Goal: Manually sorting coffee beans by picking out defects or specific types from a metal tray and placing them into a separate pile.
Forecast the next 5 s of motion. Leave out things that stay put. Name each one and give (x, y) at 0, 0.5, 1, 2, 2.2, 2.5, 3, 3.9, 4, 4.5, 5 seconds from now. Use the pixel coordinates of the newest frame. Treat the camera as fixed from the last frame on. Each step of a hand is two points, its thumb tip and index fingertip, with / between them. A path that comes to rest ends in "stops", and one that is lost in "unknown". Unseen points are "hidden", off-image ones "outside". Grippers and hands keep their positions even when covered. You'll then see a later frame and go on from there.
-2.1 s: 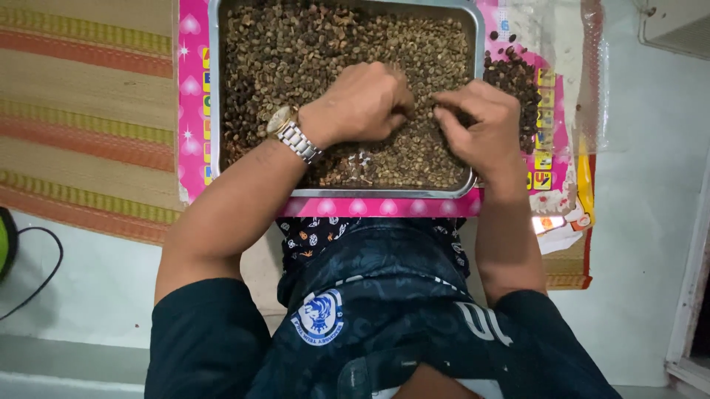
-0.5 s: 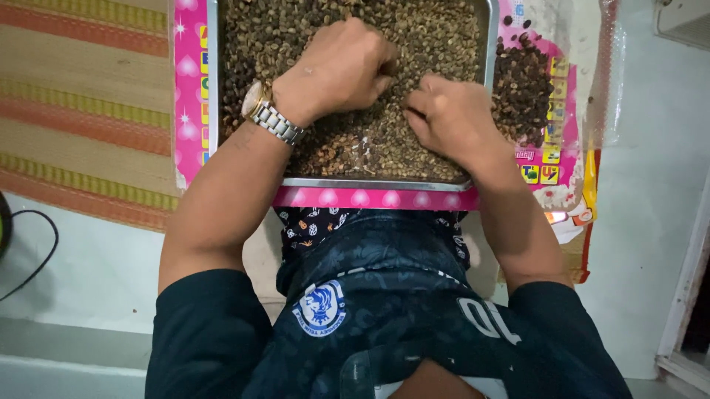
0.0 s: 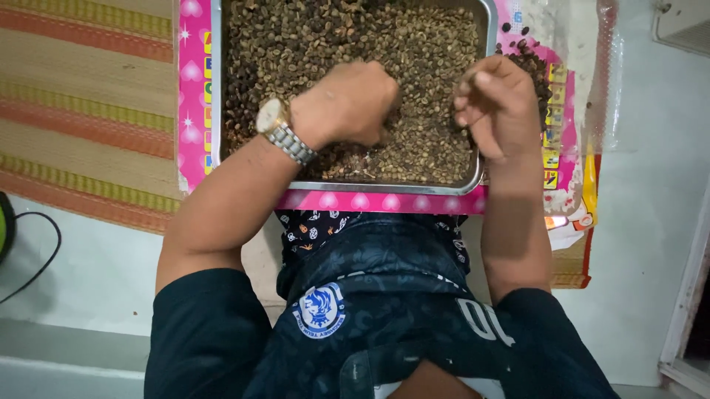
left hand: (377, 136)/(369, 118) (405, 96)/(419, 93) (372, 34)/(376, 26) (382, 105)/(395, 108) (374, 121)/(382, 120) (365, 110)/(378, 104) (375, 123)/(389, 125) (390, 111)/(394, 122) (388, 111)/(400, 114) (380, 109)/(381, 109) (386, 114)/(395, 120)
right hand: (477, 76)/(476, 73) (506, 63)/(487, 78) (393, 142)/(382, 134) (432, 119)/(421, 107) (418, 129)/(405, 124) (413, 131)/(415, 123) (486, 83)/(482, 78) (430, 125)/(422, 112) (438, 120)/(431, 110) (428, 108)/(420, 99) (469, 72)/(465, 82)

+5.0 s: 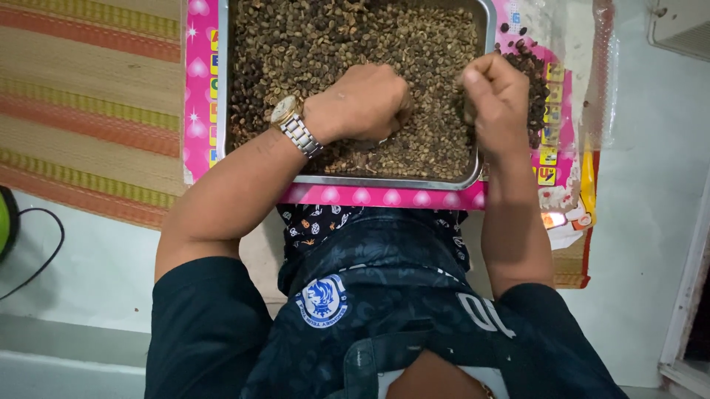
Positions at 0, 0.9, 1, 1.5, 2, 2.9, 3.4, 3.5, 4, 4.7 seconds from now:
left hand: (385, 116)/(395, 121) (399, 52)/(399, 63) (400, 54)/(407, 72) (387, 124)/(388, 126) (393, 121)/(394, 132) (521, 55)/(518, 53) (375, 103)/(390, 103) (375, 98)/(390, 101) (375, 97)/(382, 90) (378, 52)/(391, 53)
right hand: (466, 74)/(463, 84) (468, 70)/(462, 83) (454, 75)/(445, 85) (445, 90)/(436, 95) (558, 54)/(543, 56) (576, 59)/(582, 39) (425, 124)/(412, 113) (422, 125)/(411, 112) (433, 99)/(428, 95) (447, 93)/(441, 78)

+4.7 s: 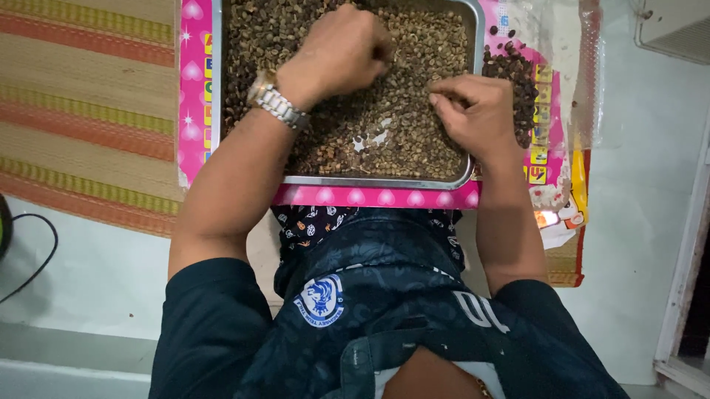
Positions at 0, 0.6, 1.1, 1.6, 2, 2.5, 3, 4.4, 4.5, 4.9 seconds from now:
small handful of dark coffee beans: hidden hidden hidden hidden hidden (371, 44) hidden (388, 47) (374, 36) (369, 27)
left hand: (370, 60)/(382, 61) (381, 96)/(381, 101) (381, 93)/(387, 95) (377, 80)/(382, 87) (383, 87)/(377, 89) (401, 23)/(396, 41) (375, 91)/(388, 96) (412, 16)/(399, 56) outside/(387, 42) outside/(384, 39)
right hand: (437, 99)/(432, 85) (436, 99)/(429, 84) (437, 98)/(432, 82) (436, 98)/(430, 84) (435, 99)/(430, 83) (436, 94)/(432, 80) (436, 94)/(432, 80) (428, 94)/(419, 82) (406, 101)/(399, 97) (397, 100)/(394, 102)

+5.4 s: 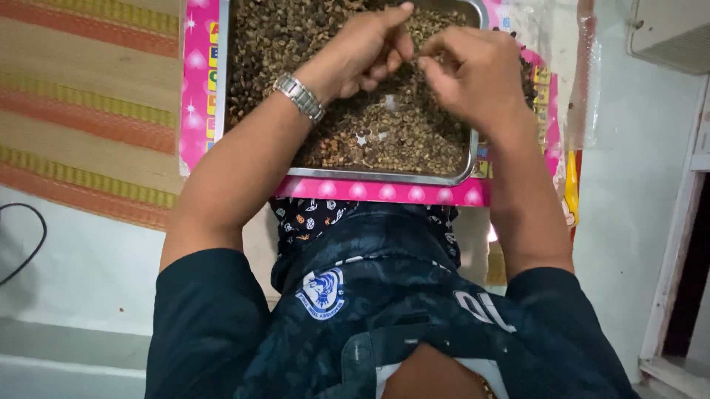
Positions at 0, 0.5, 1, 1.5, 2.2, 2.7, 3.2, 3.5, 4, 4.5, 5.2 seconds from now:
left hand: (403, 5)/(405, 56) (418, 17)/(404, 61) (418, 25)/(407, 69) (418, 25)/(407, 69) (416, 19)/(412, 69) (415, 21)/(410, 69) outside/(464, 41) (583, 28)/(581, 20) (379, 24)/(377, 23) (364, 65)/(367, 58) (360, 51)/(361, 50)
right hand: (430, 62)/(428, 56) (432, 106)/(422, 99) (428, 111)/(424, 107) (437, 117)/(432, 112) (469, 82)/(468, 79) (471, 83)/(474, 78) (532, 91)/(538, 85) (516, 103)/(518, 102) (527, 92)/(531, 72) (365, 152)/(364, 143) (412, 108)/(407, 102)

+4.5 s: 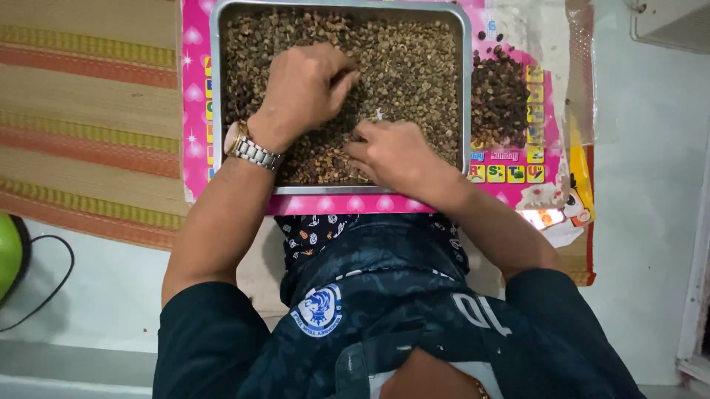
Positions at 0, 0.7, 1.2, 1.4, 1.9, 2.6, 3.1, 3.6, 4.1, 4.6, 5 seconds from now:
left hand: (347, 76)/(348, 69) (340, 63)/(341, 62) (342, 68)/(342, 64) (342, 67)/(343, 65) (345, 68)/(343, 65) (368, 80)/(365, 84) (417, 92)/(404, 98) (421, 69)/(413, 70) (401, 63)/(396, 69) (387, 39)/(388, 38) (387, 41)/(386, 42)
right hand: (357, 159)/(356, 151) (401, 112)/(396, 106) (411, 105)/(410, 102) (425, 90)/(422, 87) (395, 118)/(395, 114) (460, 62)/(460, 49) (480, 51)/(466, 43) (474, 51)/(464, 50) (441, 73)/(439, 75) (422, 114)/(410, 104) (420, 122)/(411, 111)

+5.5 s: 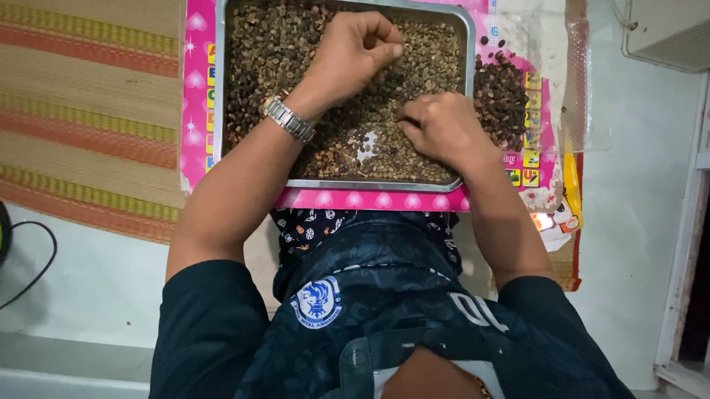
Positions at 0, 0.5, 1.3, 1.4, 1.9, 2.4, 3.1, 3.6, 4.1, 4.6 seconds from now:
left hand: (398, 53)/(399, 48) (411, 44)/(416, 35) (394, 18)/(395, 16) (390, 14)/(388, 11) (387, 27)/(387, 20) (388, 33)/(388, 23) (390, 33)/(394, 24) (391, 34)/(392, 21) (391, 35)/(397, 27) (389, 124)/(396, 126)
right hand: (411, 122)/(405, 118) (458, 71)/(447, 73) (538, 70)/(510, 61) (510, 77)/(500, 61) (422, 110)/(414, 104) (414, 126)/(410, 113) (415, 103)/(407, 95) (349, 166)/(347, 164) (426, 99)/(425, 95) (456, 78)/(453, 78)

